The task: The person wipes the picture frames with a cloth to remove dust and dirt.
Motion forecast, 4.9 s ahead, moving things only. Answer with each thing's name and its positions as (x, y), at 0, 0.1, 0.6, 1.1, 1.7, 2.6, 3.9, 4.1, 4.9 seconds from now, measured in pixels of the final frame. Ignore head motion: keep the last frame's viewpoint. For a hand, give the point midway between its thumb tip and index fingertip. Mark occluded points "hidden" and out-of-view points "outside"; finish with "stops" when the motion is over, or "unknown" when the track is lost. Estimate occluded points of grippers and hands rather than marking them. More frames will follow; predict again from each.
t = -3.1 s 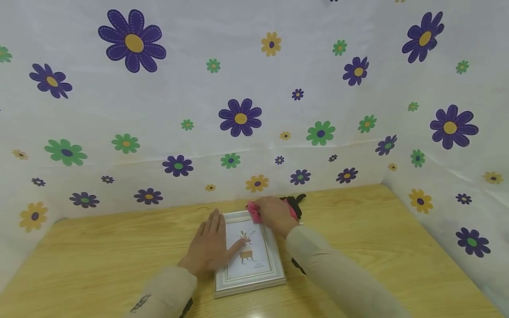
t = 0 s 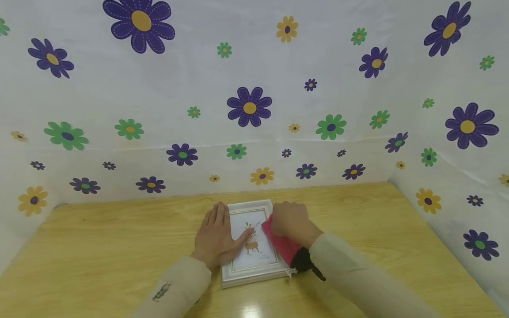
pink cloth with black trim: (285, 246) (284, 243) (283, 244) (275, 221) (284, 248) (291, 258) (270, 228) (263, 210) (298, 281)
right hand: (267, 217) (267, 215) (267, 215) (260, 201) (269, 220) (270, 228) (262, 214) (258, 202) (272, 246)

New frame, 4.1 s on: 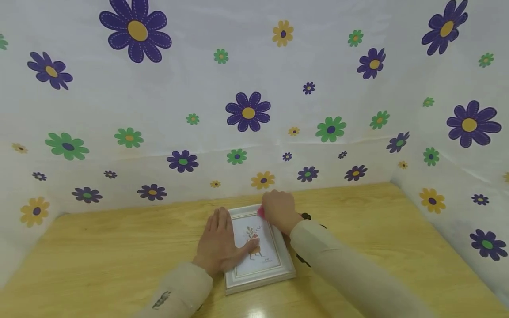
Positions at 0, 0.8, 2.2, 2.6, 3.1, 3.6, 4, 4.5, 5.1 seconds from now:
pink cloth with black trim: (265, 214) (301, 286) (307, 284) (294, 261) (301, 275) (308, 285) (291, 256) (296, 265) (279, 228)
right hand: (259, 206) (274, 251) (279, 251) (272, 237) (276, 243) (280, 252) (272, 234) (273, 235) (258, 205)

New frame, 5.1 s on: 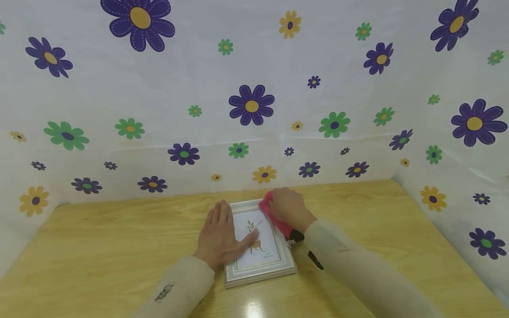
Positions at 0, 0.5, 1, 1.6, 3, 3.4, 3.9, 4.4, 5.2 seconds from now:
pink cloth with black trim: (279, 223) (290, 221) (276, 221) (278, 233) (256, 233) (249, 228) (246, 219) (250, 218) (262, 216)
left hand: (235, 214) (233, 209) (227, 205) (226, 214) (236, 240) unknown
right hand: (259, 200) (270, 205) (261, 207) (264, 221) (241, 227) (235, 223) (232, 215) (236, 215) (246, 210)

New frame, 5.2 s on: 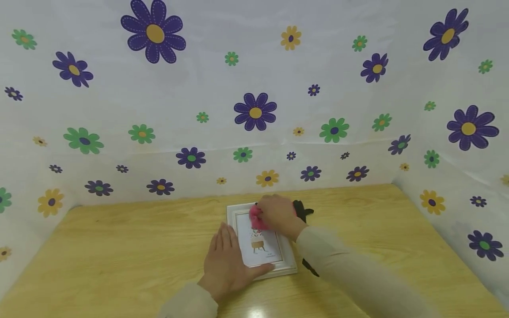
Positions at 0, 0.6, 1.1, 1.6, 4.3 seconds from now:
pink cloth with black trim: (265, 218) (269, 217) (257, 217) (250, 222) (278, 228)
right hand: (250, 212) (253, 207) (244, 205) (239, 210) (259, 221)

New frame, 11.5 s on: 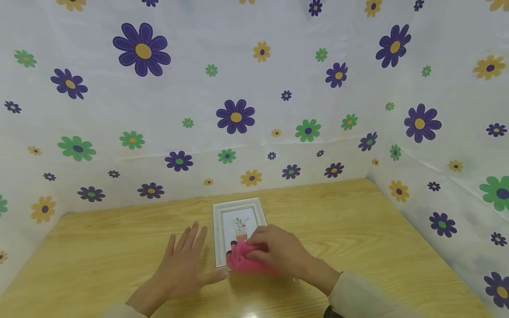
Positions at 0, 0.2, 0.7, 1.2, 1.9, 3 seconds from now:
pink cloth with black trim: (248, 258) (244, 277) (245, 294) (248, 291) stops
left hand: (211, 241) (204, 248) (192, 247) (195, 245) (196, 238) unknown
right hand: (239, 248) (231, 267) (223, 293) (224, 295) (239, 255) unknown

